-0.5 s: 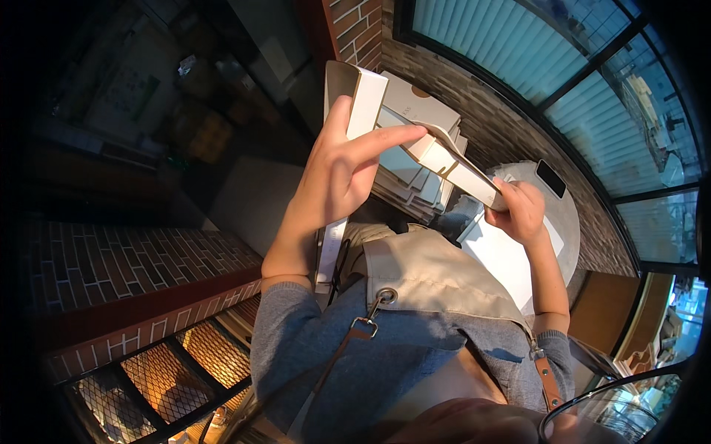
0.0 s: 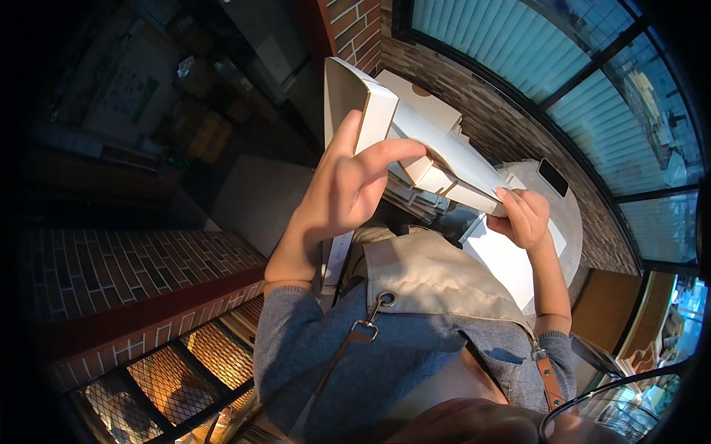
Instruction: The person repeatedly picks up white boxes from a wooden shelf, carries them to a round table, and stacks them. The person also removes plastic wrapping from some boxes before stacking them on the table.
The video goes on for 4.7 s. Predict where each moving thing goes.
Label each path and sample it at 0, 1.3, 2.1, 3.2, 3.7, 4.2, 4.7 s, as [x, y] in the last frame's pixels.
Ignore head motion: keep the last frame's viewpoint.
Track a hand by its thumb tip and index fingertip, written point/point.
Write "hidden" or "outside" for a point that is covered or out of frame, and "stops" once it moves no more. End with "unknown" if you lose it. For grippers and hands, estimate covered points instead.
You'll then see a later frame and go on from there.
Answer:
white gold-dotted box: [353, 144] [353, 128] [351, 154] [332, 140] [348, 136] [359, 130] [368, 127]
white gold-dotted box: [447, 164] [386, 107] [391, 122] [366, 111] [373, 105] [386, 100] [441, 114]
left hand: [382, 163]/[421, 145] [392, 152]/[377, 160] [376, 186]/[357, 177] [359, 160]/[342, 159] [380, 159]/[363, 156] [392, 168]/[379, 161] [370, 155]/[366, 151]
right hand: [490, 211]/[500, 187] [402, 197]/[413, 185] [397, 185]/[401, 186] [410, 143]/[408, 144] [401, 166]/[400, 149] [386, 178]/[403, 139] [450, 155]/[456, 154]

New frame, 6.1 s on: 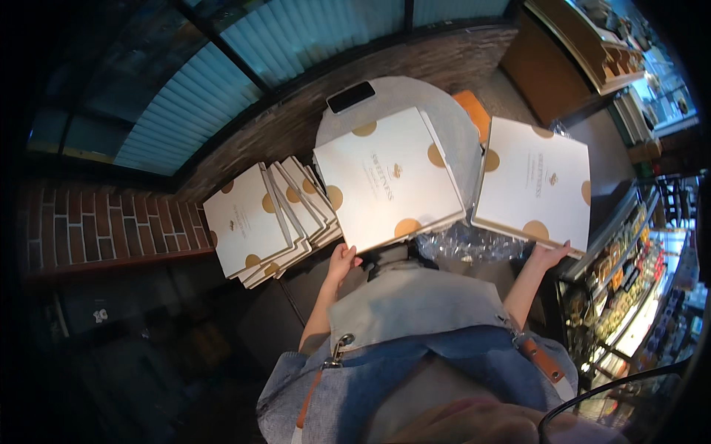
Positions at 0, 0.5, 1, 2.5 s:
white gold-dotted box: [388, 179] [391, 179] [380, 193] [262, 216]
white gold-dotted box: [533, 183] [519, 151] [503, 137] [486, 142]
left hand: [354, 247]/[352, 250] [356, 239]/[346, 244] [343, 262]/[338, 252] [258, 290]/[251, 296]
right hand: [569, 240]/[566, 229] [563, 202]/[557, 191] [554, 183]/[544, 170] [429, 194]/[425, 196]

